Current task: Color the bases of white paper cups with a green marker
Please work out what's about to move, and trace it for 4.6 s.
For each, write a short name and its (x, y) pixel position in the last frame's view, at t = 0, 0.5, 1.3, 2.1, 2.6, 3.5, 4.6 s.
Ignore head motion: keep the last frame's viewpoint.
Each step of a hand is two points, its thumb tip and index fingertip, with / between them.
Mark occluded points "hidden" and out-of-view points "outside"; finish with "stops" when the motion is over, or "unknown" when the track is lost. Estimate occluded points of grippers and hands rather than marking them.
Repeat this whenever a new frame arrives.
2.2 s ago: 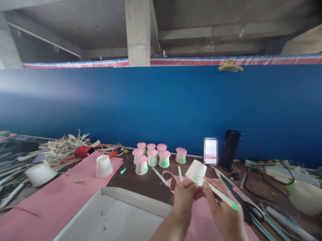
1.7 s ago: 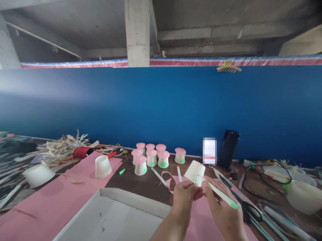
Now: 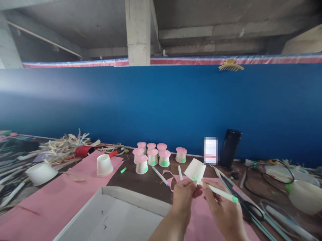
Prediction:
left hand: (198, 180)/(200, 185) (199, 180)/(200, 184) (199, 180)/(199, 183) (201, 181)/(202, 187) (200, 183)/(200, 190) (200, 182)/(200, 188) (199, 184)/(198, 191)

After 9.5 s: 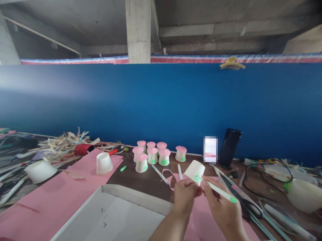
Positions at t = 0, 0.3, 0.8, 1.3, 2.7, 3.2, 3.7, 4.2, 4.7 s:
left hand: (199, 184)/(200, 190) (199, 183)/(200, 189) (199, 182)/(201, 187) (199, 183)/(201, 187) (200, 184)/(202, 189) (200, 183)/(202, 188) (195, 180)/(195, 181) (199, 180)/(200, 182) (199, 179)/(199, 182)

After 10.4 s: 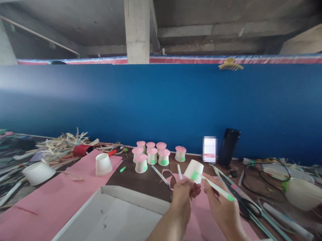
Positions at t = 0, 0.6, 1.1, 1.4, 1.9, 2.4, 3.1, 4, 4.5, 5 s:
left hand: (196, 178)/(196, 181) (197, 179)/(197, 181) (197, 178)/(197, 181) (198, 178)/(198, 182) (197, 179)/(198, 181) (198, 179)/(199, 181) (197, 178)/(199, 183) (197, 179)/(199, 184) (195, 183)/(199, 192) (196, 185)/(200, 193)

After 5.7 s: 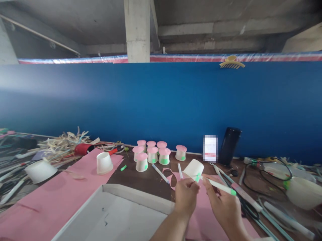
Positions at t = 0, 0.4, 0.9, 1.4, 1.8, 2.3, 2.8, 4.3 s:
left hand: (196, 184)/(200, 193) (196, 184)/(198, 193) (198, 178)/(198, 183) (195, 178)/(195, 180) (194, 177)/(194, 179) stops

